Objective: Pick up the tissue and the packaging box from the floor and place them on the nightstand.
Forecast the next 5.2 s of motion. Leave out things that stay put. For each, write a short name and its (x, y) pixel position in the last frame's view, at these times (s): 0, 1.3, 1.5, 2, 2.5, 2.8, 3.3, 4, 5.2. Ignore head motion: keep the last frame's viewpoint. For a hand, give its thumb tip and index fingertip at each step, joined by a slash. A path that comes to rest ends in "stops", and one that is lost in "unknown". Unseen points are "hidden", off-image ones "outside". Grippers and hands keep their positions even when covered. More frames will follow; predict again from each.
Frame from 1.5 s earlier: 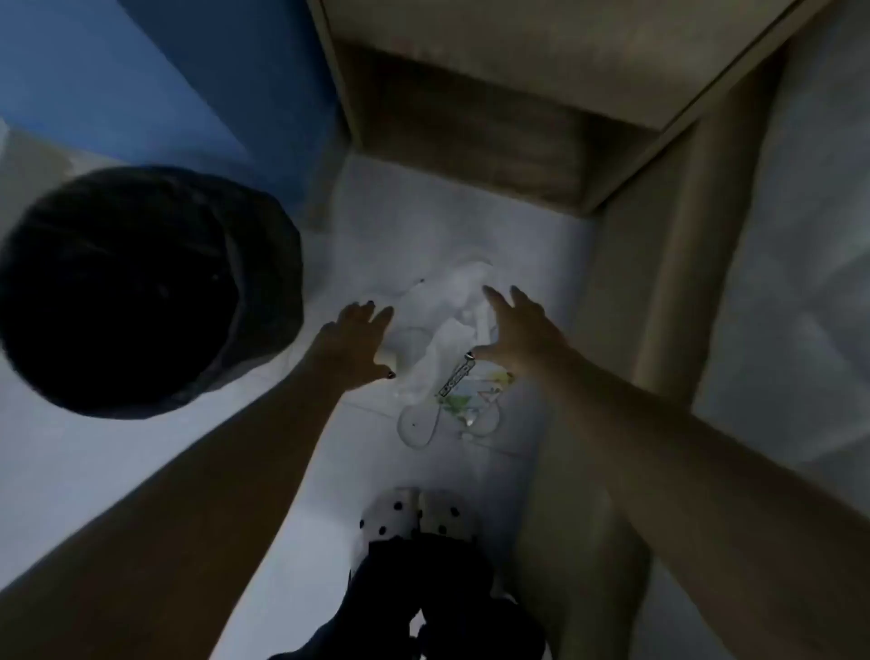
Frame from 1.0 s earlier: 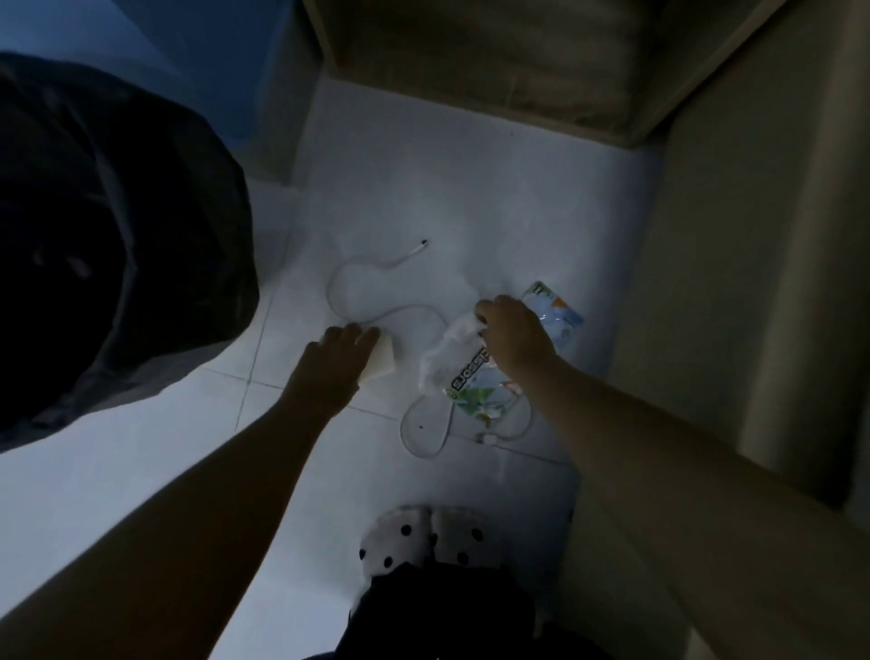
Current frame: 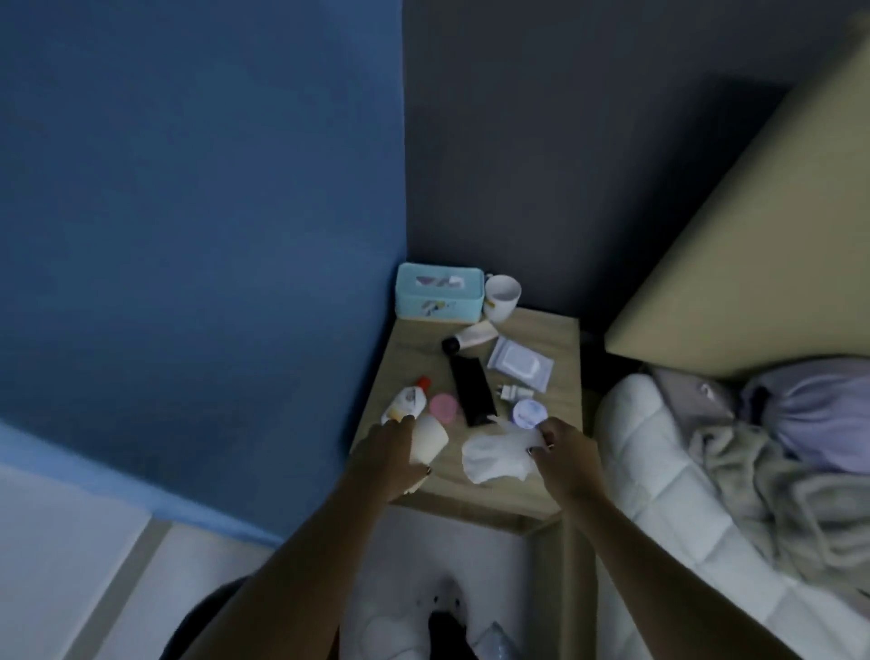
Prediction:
white tissue: (498, 455) (487, 359) stops
white paper cup: (427, 441) (429, 350) stops
flat colorful scissors packaging: (495, 642) (495, 642) (495, 642) (495, 642) (495, 642) (482, 648) outside (698, 375) (526, 346)
white charging cable: outside outside outside outside outside outside outside (701, 370) (495, 338)
left hand: (430, 467)/(414, 417) (447, 369)/(420, 356) (439, 429)/(428, 392) (429, 616)/(427, 579) outside/(409, 610) (405, 652)/(409, 607) outside (561, 227)/(559, 242) (462, 321)/(450, 331)
right hand: (535, 453)/(530, 442) (491, 387)/(510, 355) (493, 456)/(514, 427) (500, 651)/(530, 640) (487, 645)/(523, 650) (477, 636)/(497, 650) (542, 653)/outside (699, 355)/(699, 358) (526, 336)/(528, 332)

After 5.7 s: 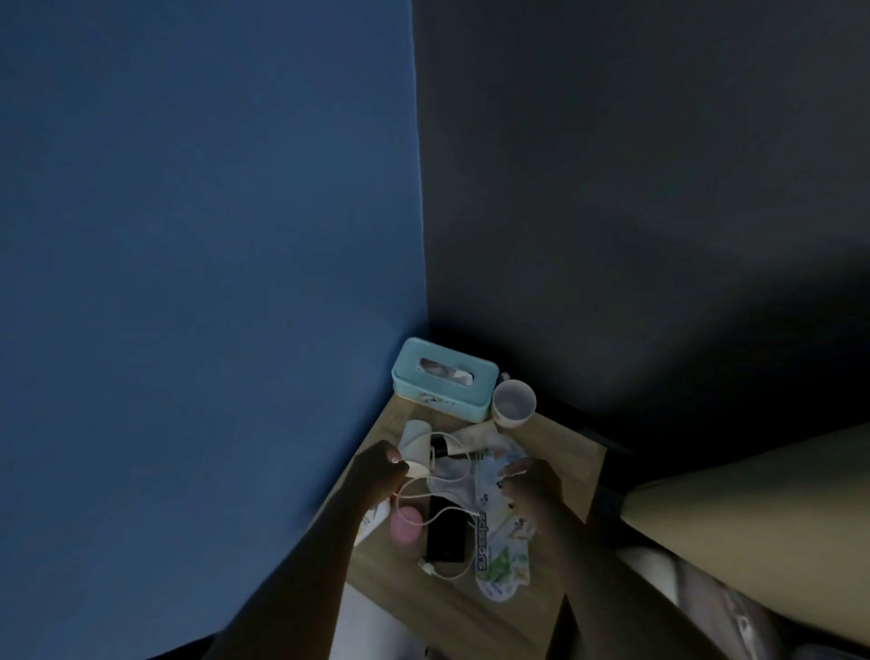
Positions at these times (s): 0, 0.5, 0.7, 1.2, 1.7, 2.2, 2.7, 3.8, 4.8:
white paper cup: (416, 446) (416, 446) (416, 446) (416, 446) (416, 446) (416, 446) (413, 445) (429, 473) outside
flat colorful scissors packaging: (500, 517) (502, 538) (503, 548) (517, 562) (517, 562) (501, 522) (497, 508) (505, 473) outside
white charging cable: (450, 505) (447, 501) (441, 508) (430, 495) stops
right hand: (505, 485)/(501, 478) (497, 482)/(493, 476) (501, 512)/(504, 497) (541, 586)/(545, 589) (534, 560)/(535, 560) (496, 508)/(525, 476) (494, 496)/(524, 470) (497, 467)/(507, 491) outside

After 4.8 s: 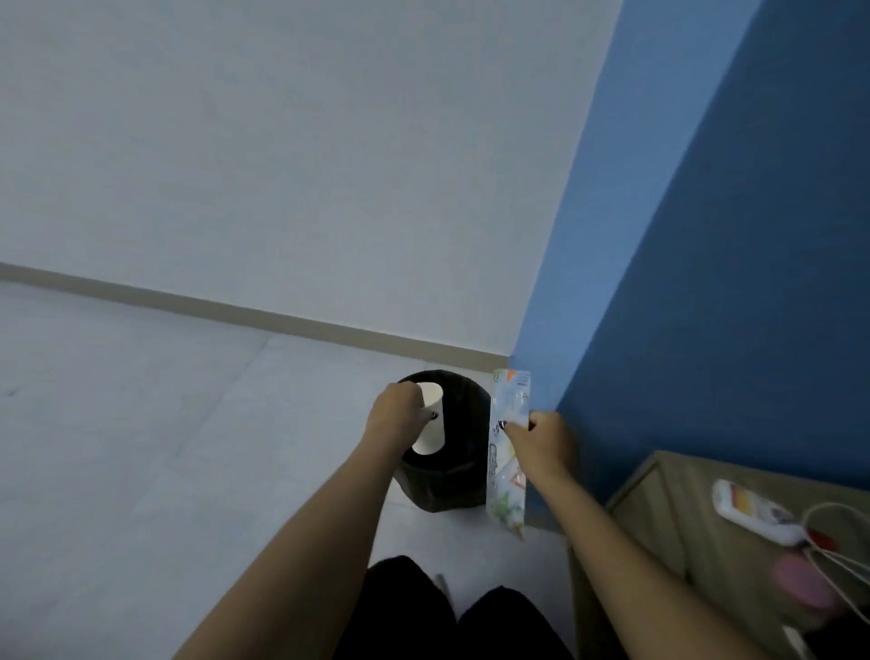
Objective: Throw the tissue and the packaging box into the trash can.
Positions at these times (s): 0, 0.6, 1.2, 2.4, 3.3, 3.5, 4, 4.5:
white tissue: hidden hidden hidden outside outside outside outside (680, 457)
white paper cup: (428, 418) (415, 427) (426, 442) stops
flat colorful scissors packaging: (508, 449) (473, 403) (469, 445) stops
left hand: (433, 411)/(418, 417) (427, 429)/(421, 437) (431, 452)/(426, 442) (758, 575)/(731, 532) (773, 584)/(743, 533) (784, 592)/(741, 535) (765, 580)/(744, 530) (527, 447)/(517, 425)
right hand: (510, 429)/(521, 449) (478, 394)/(478, 401) (479, 417)/(476, 420) outside outside outside outside (697, 480)/(691, 463)

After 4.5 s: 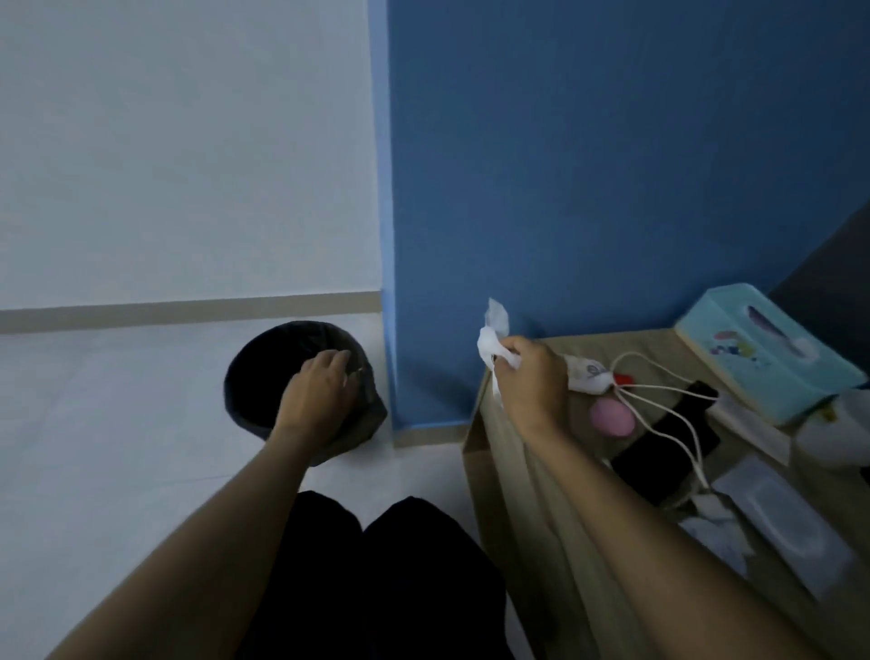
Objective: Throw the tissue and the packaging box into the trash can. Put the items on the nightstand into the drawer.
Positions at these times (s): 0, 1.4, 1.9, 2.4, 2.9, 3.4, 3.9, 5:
white tissue: (496, 343) (301, 406) (309, 400) stops
left hand: (352, 376)/(343, 357) (239, 395)/(217, 379) (232, 381)/(209, 363) (260, 444)/(236, 399) (456, 461)/(435, 409) (504, 444)/(488, 406) (538, 466)/(508, 413) (526, 447)/(498, 395)
right hand: (503, 359)/(499, 345) (309, 394)/(310, 380) (336, 393)/(335, 381) (432, 477)/(434, 454) (611, 552)/(611, 514) (600, 527)/(601, 496) (603, 527)/(608, 493) (601, 528)/(611, 489)

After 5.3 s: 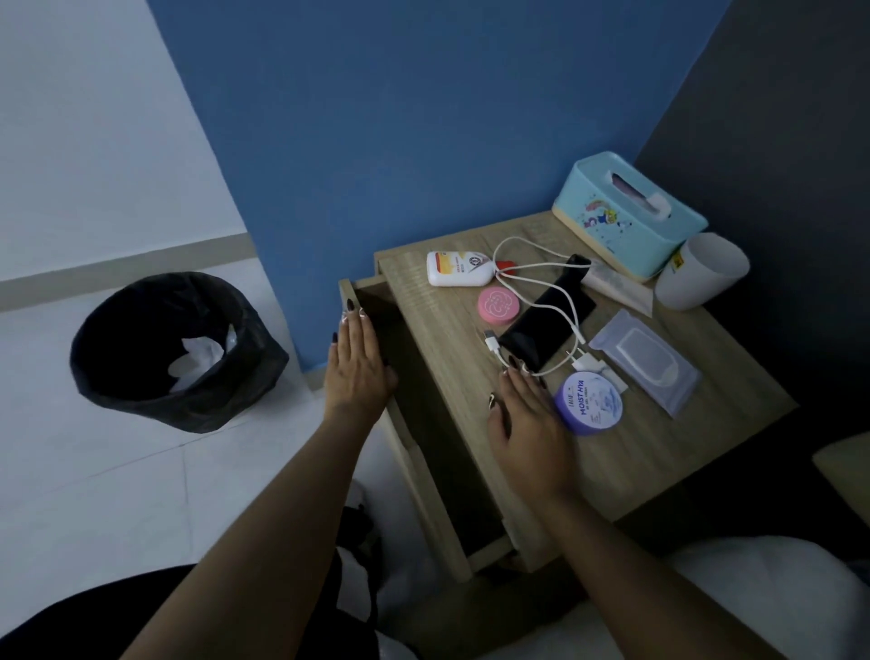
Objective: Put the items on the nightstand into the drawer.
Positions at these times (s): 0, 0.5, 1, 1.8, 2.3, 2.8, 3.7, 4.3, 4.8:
wooden nightstand drawer: (424, 422) (396, 443) stops
purple round jar: (589, 403) (589, 403) (589, 403) (574, 406) (543, 383) (342, 348) (328, 359) stops
left hand: (391, 362)/(361, 313) (322, 381)/(293, 333) (312, 387)/(281, 337) (305, 343)/(261, 328) (300, 341)/(282, 336) (295, 346)/(270, 328) (293, 346)/(272, 327) stops
right hand: (498, 406)/(502, 375) (496, 407)/(501, 375) (496, 408)/(502, 376) (550, 410)/(563, 381) (514, 398)/(546, 355) (322, 364)/(343, 327) (326, 367)/(335, 352) (364, 297)/(366, 278) (461, 272)/(466, 243)

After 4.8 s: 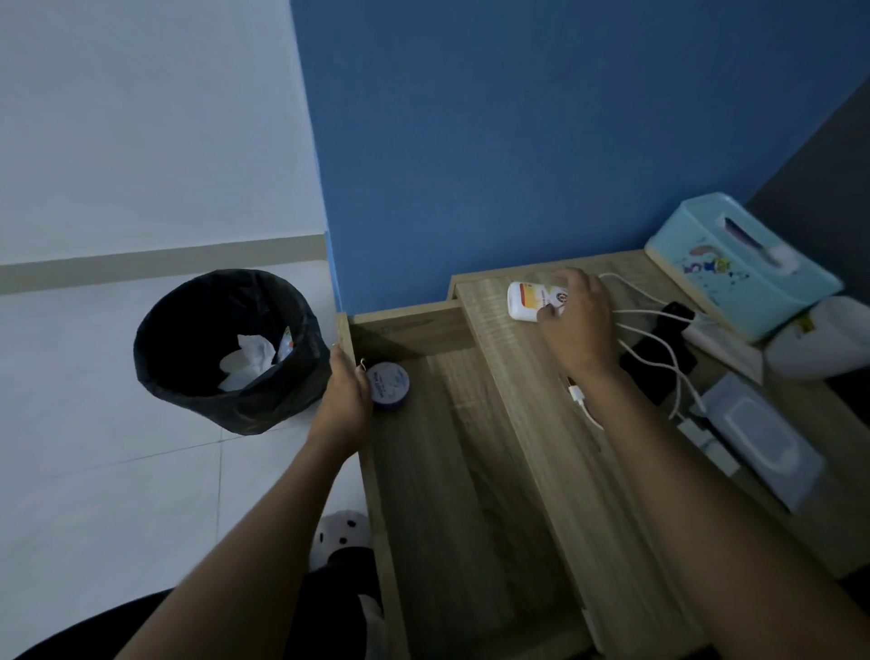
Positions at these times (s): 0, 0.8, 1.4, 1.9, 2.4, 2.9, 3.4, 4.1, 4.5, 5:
small pink round jar: (579, 345) (570, 339) (570, 337) (433, 348) (425, 378) (417, 372) (424, 377) stops
black glasses case: (658, 365) (658, 365) (658, 365) (658, 365) (658, 365) (658, 365) (658, 365) (643, 373) (647, 366) (573, 329)
left hand: (366, 364)/(346, 340) (364, 365)/(335, 341) (367, 365)/(343, 341) (365, 365)/(335, 339) (365, 364)/(336, 339) (366, 365)/(341, 339) (372, 385)/(345, 333) (366, 410)/(353, 342) (372, 411)/(354, 342) (367, 407)/(355, 340)
right hand: (549, 309)/(558, 277) (561, 341)/(592, 319) (553, 344)/(588, 327) (420, 369)/(436, 314) (415, 381)/(415, 377) (414, 376)/(416, 361) (465, 326)/(471, 307) (607, 373)/(675, 362) (629, 360)/(668, 350) (574, 340)/(585, 323)

